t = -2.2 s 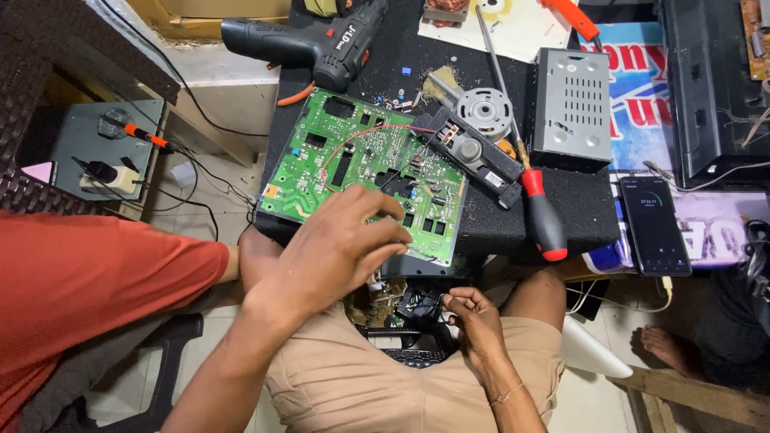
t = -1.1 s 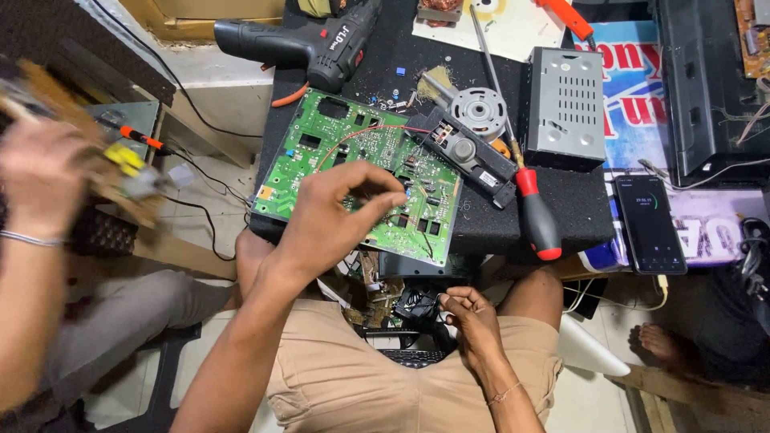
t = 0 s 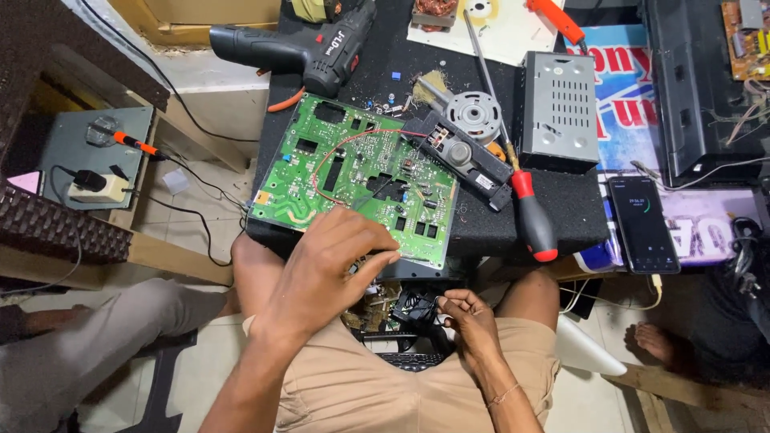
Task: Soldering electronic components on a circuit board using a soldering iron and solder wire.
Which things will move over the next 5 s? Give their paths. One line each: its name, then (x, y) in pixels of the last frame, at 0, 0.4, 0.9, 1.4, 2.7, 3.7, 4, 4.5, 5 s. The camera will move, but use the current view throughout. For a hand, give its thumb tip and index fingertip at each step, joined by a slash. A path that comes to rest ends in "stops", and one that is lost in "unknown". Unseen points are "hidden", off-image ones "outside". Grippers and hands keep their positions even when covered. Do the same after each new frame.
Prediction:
left hand: (393, 255)/(390, 249) (409, 314)/(413, 309) (429, 310)/(425, 298) (434, 294)/(435, 296) (434, 282)/(430, 282) (426, 268)/(440, 268) (446, 293)/(439, 280) (449, 293)/(438, 277) (445, 289)/(429, 272)
right hand: (444, 303)/(445, 296) (444, 301)/(441, 291) (447, 301)/(443, 291) (447, 302)/(442, 294) (455, 292)/(451, 288) (445, 296)/(440, 297) (452, 294)/(449, 295) stops

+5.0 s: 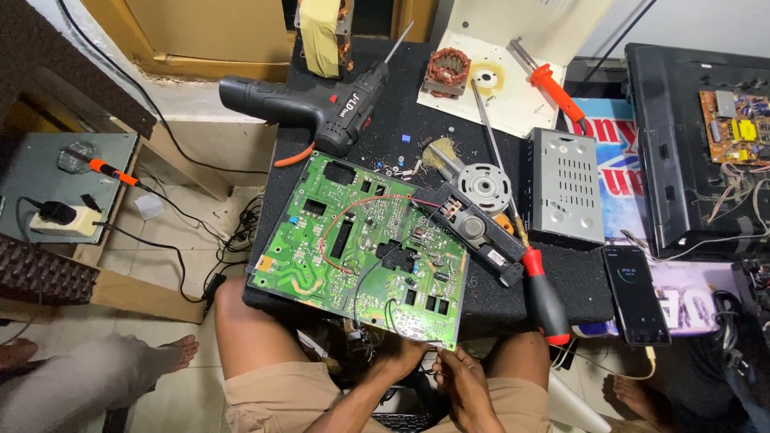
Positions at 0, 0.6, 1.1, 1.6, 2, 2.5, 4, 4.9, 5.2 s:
thin black and white wires: (432, 360) (433, 358) (433, 360) (438, 358) (437, 361) (438, 362) (442, 361) stops
left hand: (429, 341)/(413, 320) (426, 343)/(422, 335) (429, 345)/(419, 323) (427, 343)/(421, 334) (435, 352)/(430, 348) (435, 355)/(430, 346) (431, 352)/(429, 348) (430, 374)/(433, 376) (444, 371)/(436, 371)
right hand: (443, 352)/(436, 351) (445, 352)/(440, 351) (444, 353)/(439, 356) (447, 350)/(441, 347) (446, 351)/(441, 348) (453, 351)/(451, 349) (462, 350)/(458, 352) (474, 354)/(474, 347) (460, 357)/(457, 347)

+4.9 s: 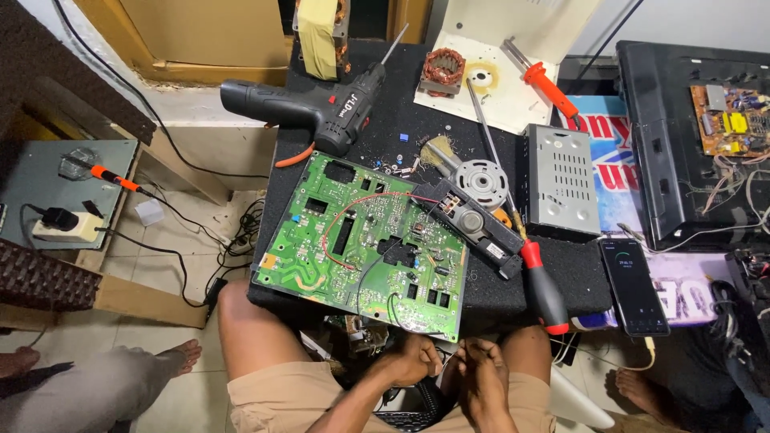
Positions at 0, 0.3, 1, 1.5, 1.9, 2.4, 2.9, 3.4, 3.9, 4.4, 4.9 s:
left hand: (431, 370)/(434, 372) (444, 367)/(437, 367) (432, 347)/(431, 352) (440, 355)/(437, 357) (442, 360)/(439, 361) (435, 360)/(428, 358) (427, 388)/(438, 395) (435, 379)/(445, 383) (436, 366)/(442, 368) (432, 359)/(438, 364) (435, 351)/(435, 353)
right hand: (474, 349)/(474, 343) (460, 352)/(457, 343) (448, 345)/(440, 342) (447, 346)/(441, 343) (467, 341)/(462, 335) (482, 346)/(478, 336) (476, 350)/(475, 335) (485, 344)/(480, 333) (475, 344)/(470, 334) (453, 349)/(450, 340) (457, 341)/(446, 339)

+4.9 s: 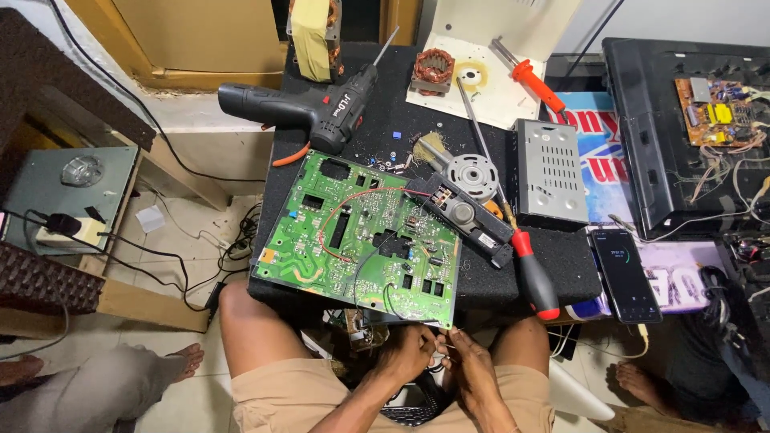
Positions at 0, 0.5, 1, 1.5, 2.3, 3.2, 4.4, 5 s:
left hand: (433, 343)/(433, 345) (440, 341)/(436, 352) (440, 341)/(438, 344) (434, 339)/(437, 345) (435, 339)/(435, 349) (433, 341)/(434, 347) (433, 338)/(429, 340) (429, 337)/(419, 335)

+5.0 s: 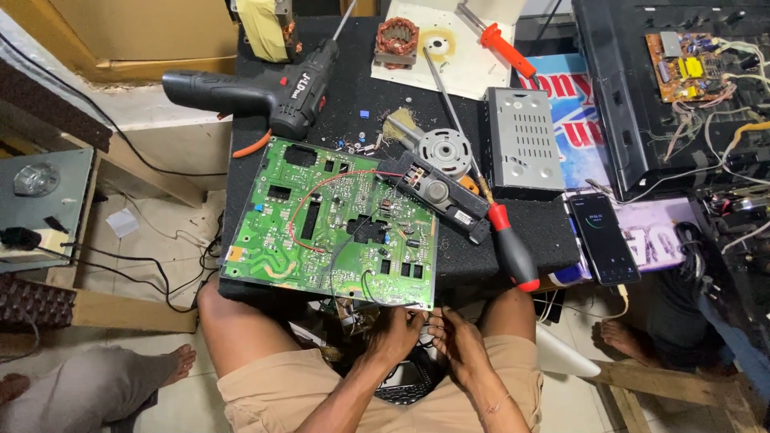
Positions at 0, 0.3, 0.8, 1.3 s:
left hand: (420, 318)/(410, 317) (420, 323)/(422, 329) (417, 333)/(420, 336) (418, 311)/(423, 317)

